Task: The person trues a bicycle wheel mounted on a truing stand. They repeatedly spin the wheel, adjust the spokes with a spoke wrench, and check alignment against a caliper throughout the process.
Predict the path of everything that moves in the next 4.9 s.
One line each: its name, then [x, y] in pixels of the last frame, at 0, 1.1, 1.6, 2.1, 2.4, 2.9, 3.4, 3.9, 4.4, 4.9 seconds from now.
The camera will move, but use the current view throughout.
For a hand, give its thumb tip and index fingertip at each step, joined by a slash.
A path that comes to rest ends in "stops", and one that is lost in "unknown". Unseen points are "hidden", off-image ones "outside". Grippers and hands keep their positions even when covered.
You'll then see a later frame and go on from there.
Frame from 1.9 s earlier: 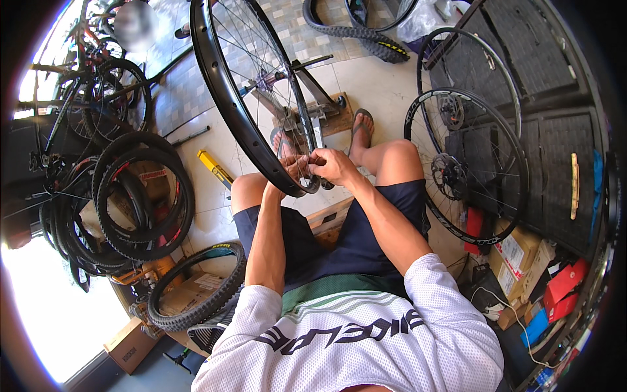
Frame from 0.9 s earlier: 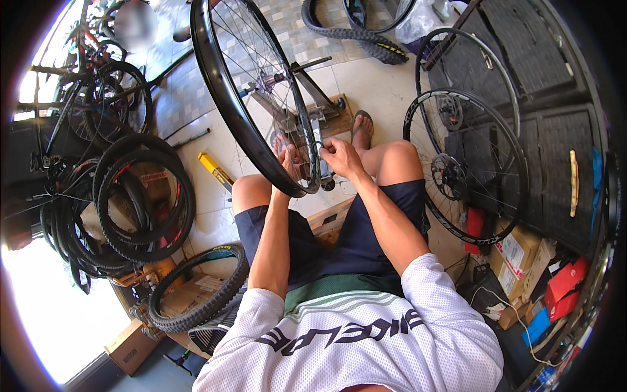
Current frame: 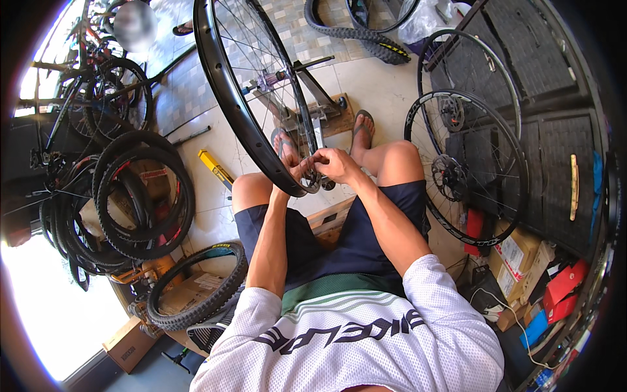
small round spoke wrench: [313, 165] [316, 159] [314, 163] [315, 161] [315, 153] [317, 151] [318, 150] [316, 151] [316, 152] [311, 159]
left hand: [308, 158]/[301, 166] [307, 150]/[307, 154] [311, 153]/[307, 165] [312, 152]/[299, 159] [304, 144]/[302, 157] [303, 145]/[302, 150] [298, 143]/[305, 148] [291, 144]/[302, 140] [296, 146]/[304, 139] [297, 146]/[302, 141]
right hand: [312, 165]/[314, 161] [317, 160]/[323, 159] [313, 165]/[315, 161] [313, 163]/[314, 160] [318, 153]/[319, 152] [320, 152]/[326, 150] [320, 151]/[326, 150] [319, 153]/[325, 151] [319, 154]/[325, 153] [310, 160]/[316, 162]

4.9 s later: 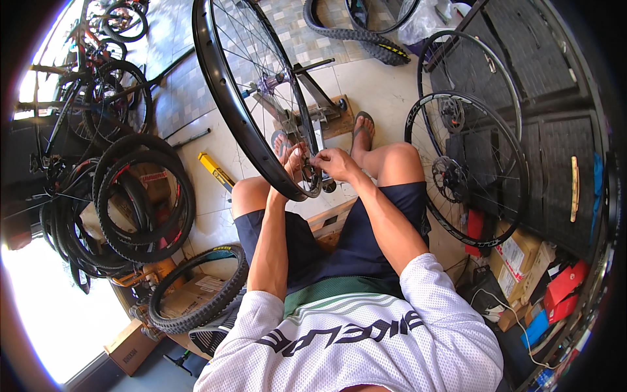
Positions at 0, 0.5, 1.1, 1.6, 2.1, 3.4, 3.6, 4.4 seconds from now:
black bicycle wheel with purple hub: [259, 88] [261, 89] [261, 90] [268, 89] [285, 89] [284, 84] [279, 79] [291, 77]
small round spoke wrench: [311, 162] [306, 163] [310, 160] [320, 144] [338, 140] hidden hidden hidden
left hand: [296, 149]/[302, 144] [294, 149]/[303, 149] [299, 151]/[287, 142] [302, 150]/[302, 146] [308, 146]/[310, 151] [294, 141]/[290, 135] [291, 131]/[285, 122] [301, 144]/[306, 150]
right hand: [310, 163]/[315, 165] [307, 162]/[306, 171] [302, 166]/[316, 160] [317, 145]/[319, 144] [336, 142]/[333, 135] [334, 148]/[335, 154] stops

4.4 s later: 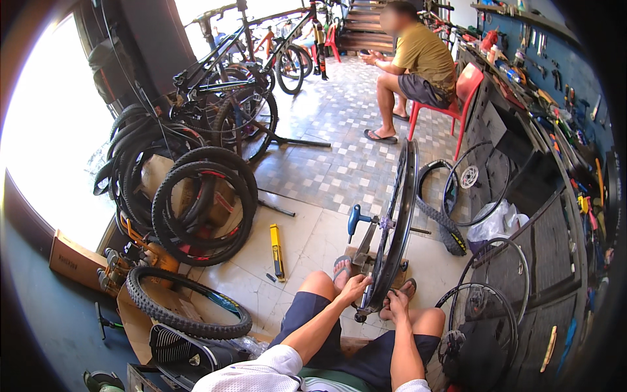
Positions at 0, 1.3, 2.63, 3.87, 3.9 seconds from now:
left hand: [371, 274]/[369, 280] [365, 274]/[365, 285] [371, 244]/[374, 255] [378, 262]/[373, 269] [377, 265]/[372, 273]

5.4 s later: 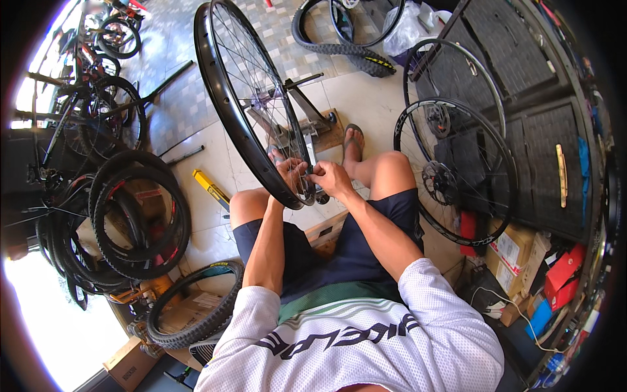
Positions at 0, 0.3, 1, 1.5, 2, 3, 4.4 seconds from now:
black bicycle wheel with purple hub: [255, 102] [252, 100] [278, 98] [269, 92] [281, 89] [224, 113] [188, 117]
small round spoke wrench: [310, 171] [306, 174] [323, 161] [343, 142] [377, 167] [404, 174] hidden
left hand: [305, 163]/[303, 166] [303, 166]/[303, 169] [299, 164]/[295, 156] [308, 153]/[306, 159] [308, 147]/[310, 154] [220, 125]/[206, 122] [282, 187]/[269, 169]
right hand: [307, 177]/[315, 175] [302, 180]/[309, 177] [312, 165]/[314, 161] [346, 149]/[349, 146] [374, 173]/[377, 168] [404, 179]/[404, 173] unknown

